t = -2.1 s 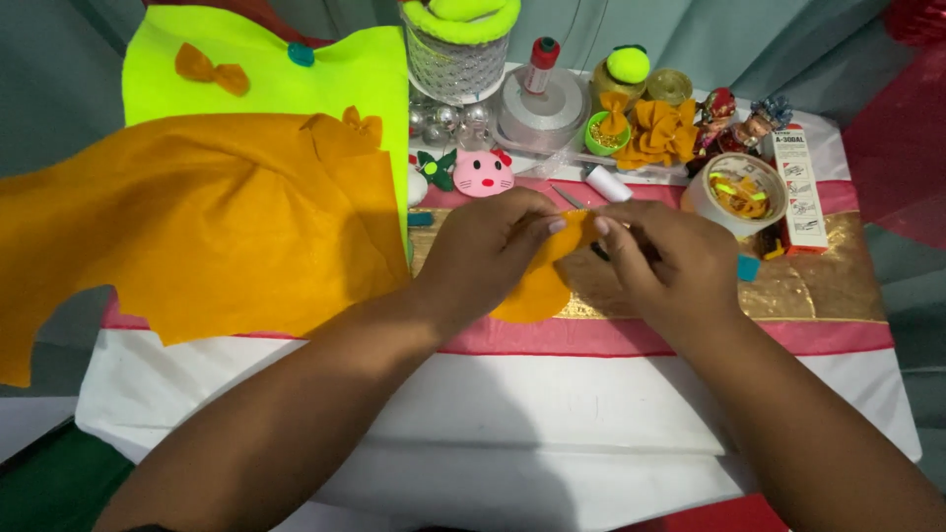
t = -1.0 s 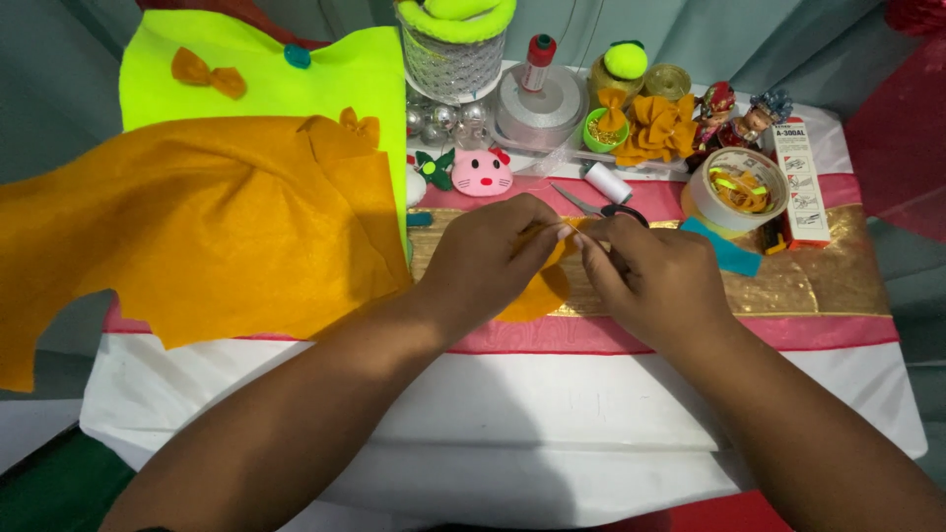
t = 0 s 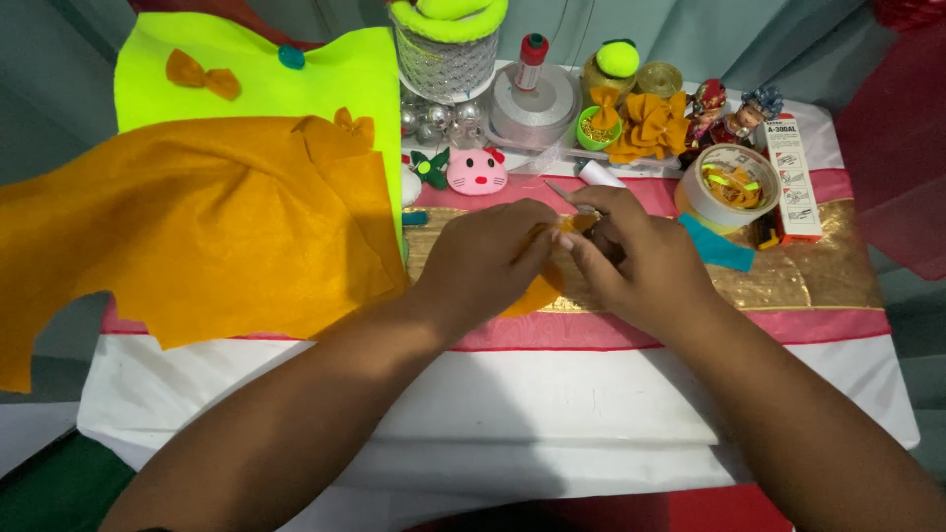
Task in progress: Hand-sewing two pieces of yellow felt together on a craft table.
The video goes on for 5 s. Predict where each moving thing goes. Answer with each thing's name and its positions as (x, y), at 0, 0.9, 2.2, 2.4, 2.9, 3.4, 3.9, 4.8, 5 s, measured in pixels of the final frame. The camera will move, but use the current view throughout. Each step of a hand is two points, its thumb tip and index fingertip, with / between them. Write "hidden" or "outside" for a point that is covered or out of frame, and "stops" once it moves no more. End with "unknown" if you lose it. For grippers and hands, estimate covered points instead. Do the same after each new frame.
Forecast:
small yellow felt cutouts held together: (541, 278) (541, 283) (484, 199) (497, 198) (579, 272) (588, 310) (594, 330) stops
sewing needle with white thread: (571, 225) (569, 231) hidden hidden (600, 222) (707, 118) (705, 117) (745, 104) (743, 104)
left hand: (555, 234)/(552, 232) (557, 248)/(570, 231) (462, 155)/(473, 145) (489, 168)/(508, 156) (558, 257)/(573, 252) (574, 295)/(589, 294) (570, 313)/(631, 287) (573, 316)/(606, 326) (572, 319)/(599, 319)
right hand: (576, 242)/(576, 203) (565, 261)/(575, 187) (603, 310)/(535, 266) (621, 200)/(598, 196) (608, 201)/(613, 207) (721, 115)/(720, 118) (722, 108)/(721, 116) (772, 95)/(768, 98) (770, 97)/(767, 98)

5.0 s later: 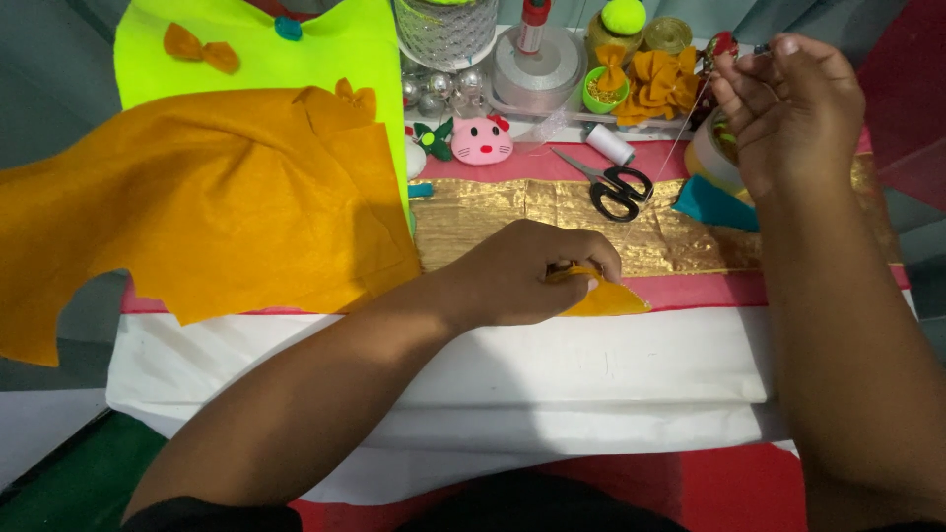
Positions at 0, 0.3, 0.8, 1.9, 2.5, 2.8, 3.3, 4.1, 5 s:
small yellow felt cutouts held together: (603, 297) (605, 297) (607, 298) (566, 231) (578, 245) (579, 249) (574, 241) (551, 224) (553, 234)
sewing needle with white thread: (755, 53) (768, 49) (810, 40) (591, 176) (584, 203) (590, 208) (604, 198) (569, 188) (567, 188)
left hand: (583, 281)/(610, 280) (586, 285)/(615, 277) (587, 288)/(613, 266) (550, 194)/(562, 188) (567, 218)/(578, 207) (567, 221)/(579, 212) (560, 214)/(571, 198) (550, 178)/(564, 175) (559, 188)/(559, 187)
right hand: (784, 43)/(780, 46) (794, 45)/(791, 44) (833, 39)/(829, 38) (604, 171)/(603, 156) (600, 184)/(587, 187) (592, 200)/(590, 208) (618, 179)/(601, 197) (581, 193)/(573, 194) (579, 198)/(568, 216)

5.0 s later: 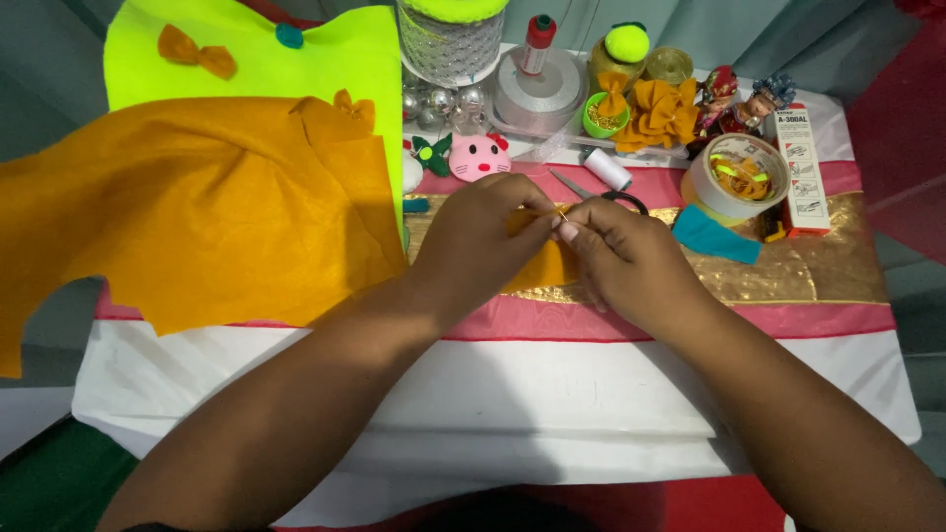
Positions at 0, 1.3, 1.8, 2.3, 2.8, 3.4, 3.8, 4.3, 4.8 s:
small yellow felt cutouts held together: (545, 262) (553, 254) (572, 273) (583, 273) (578, 276) (586, 325) (579, 328) (585, 340) (586, 344)
sewing needle with white thread: (562, 216) (596, 206) (656, 170) (590, 211) (592, 223) (752, 97) (772, 92) (745, 104) (731, 108)
left hand: (554, 217)/(554, 215) (551, 225)/(552, 217) (558, 259)/(572, 248) (571, 263)/(583, 245) (572, 265)/(578, 251) (564, 312)/(602, 304) (555, 314)/(596, 323) (586, 330)/(598, 325) (583, 326)/(597, 334)
right hand: (574, 227)/(562, 244) (616, 192)/(613, 189) (658, 156)/(669, 152) (607, 206)/(597, 170) (600, 206)/(596, 204) (774, 89)/(774, 92) (799, 82)/(800, 86) (765, 90)/(770, 94) (754, 92)/(759, 99)

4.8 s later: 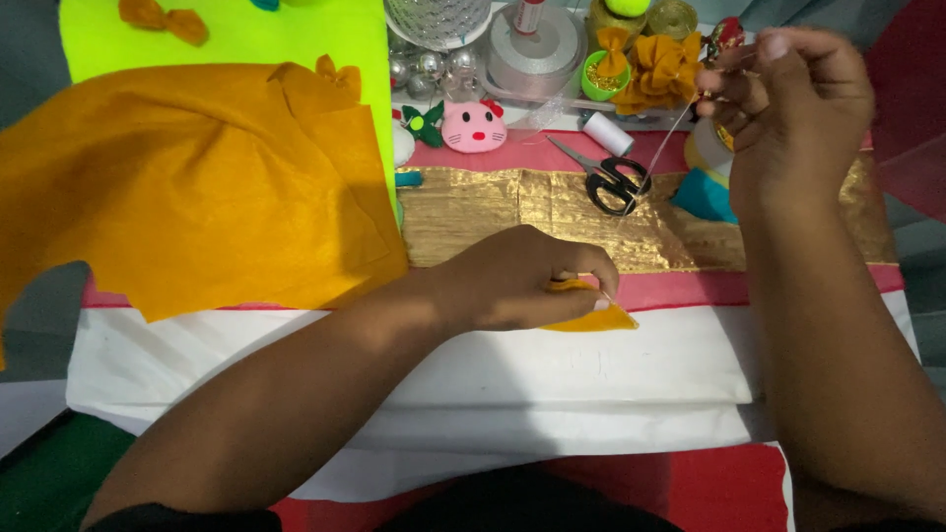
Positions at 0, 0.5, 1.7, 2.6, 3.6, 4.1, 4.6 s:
small yellow felt cutouts held together: (593, 315) (591, 287) (589, 273) (598, 298) (599, 296) (573, 266) (554, 216)
sewing needle with white thread: (743, 59) (644, 131) (605, 247) (589, 222) (618, 173) (611, 169) (599, 173)
left hand: (590, 296)/(603, 304) (586, 246)/(583, 247) (579, 266)/(607, 213) (582, 285)/(612, 273) (595, 282)/(612, 248) (571, 237)/(590, 199) (545, 174)/(556, 160)
right hand: (768, 40)/(773, 49) (654, 114)/(655, 127) (623, 266)/(589, 259) (589, 206)/(578, 216) (621, 150)/(618, 164) (619, 160)/(608, 158) (606, 188)/(598, 171)

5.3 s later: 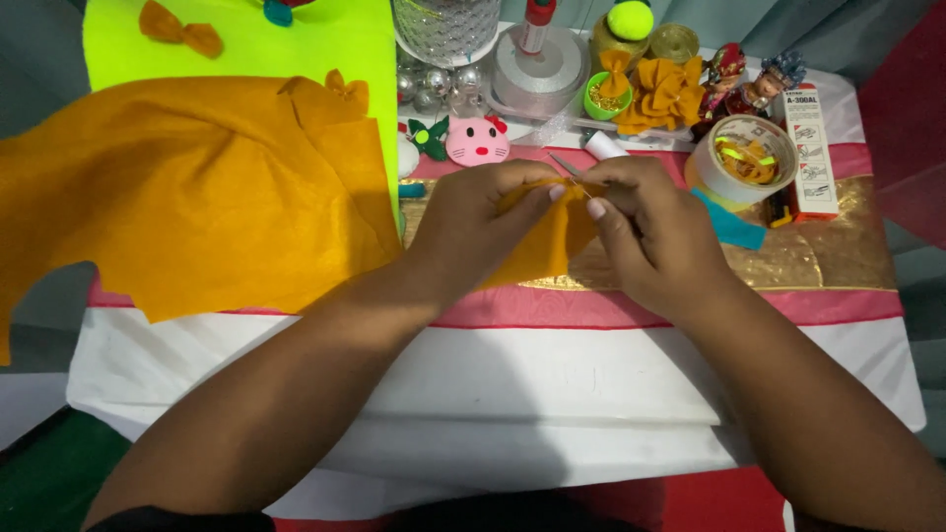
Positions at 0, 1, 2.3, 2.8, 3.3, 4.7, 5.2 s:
small yellow felt cutouts held together: (548, 236) (550, 243) (549, 263) (553, 242) (569, 279) (519, 274) (530, 262)
sewing needle with white thread: (582, 189) (585, 201) (582, 211) (577, 191) (595, 217) (545, 219) (585, 188)
left hand: (552, 184)/(571, 183) (560, 196)/(578, 189) (559, 212)/(571, 198) (558, 204)/(576, 193) (576, 253)/(589, 232) (537, 169)/(550, 188) (535, 161)/(551, 179)
right hand: (607, 199)/(589, 173) (604, 208)/(591, 178) (578, 234)/(575, 176) (575, 200)/(595, 144) (599, 181)/(598, 181) (549, 235)/(548, 214) (622, 195)/(609, 198)

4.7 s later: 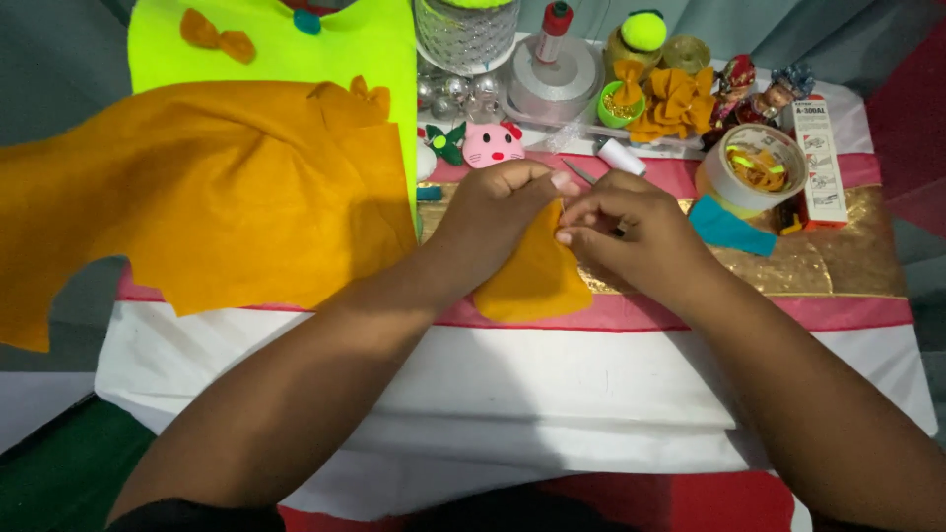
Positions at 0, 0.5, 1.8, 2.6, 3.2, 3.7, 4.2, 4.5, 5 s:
small yellow felt cutouts held together: (535, 273) (547, 262) (545, 329) (545, 343) (543, 351) (542, 355) (544, 346) stops
sewing needle with white thread: (562, 220) (601, 191) (588, 220) (682, 130) (731, 112) (744, 105) (797, 92) (821, 90) (794, 93)
left hand: (555, 172)/(567, 190) (556, 163)/(568, 182) (604, 278)/(616, 260) (592, 298)/(601, 274) (574, 303)/(613, 308) (578, 310)/(598, 305) (584, 298)/(606, 292) (577, 294)/(601, 289) (585, 305)/(596, 303)
right hand: (565, 236)/(565, 215) (637, 198)/(624, 201) (594, 199)/(586, 210) (690, 112)/(691, 119) (739, 92)/(730, 100) (752, 89)/(740, 97) (814, 74)/(796, 85) (840, 78)/(824, 81) (805, 76)/(792, 83)

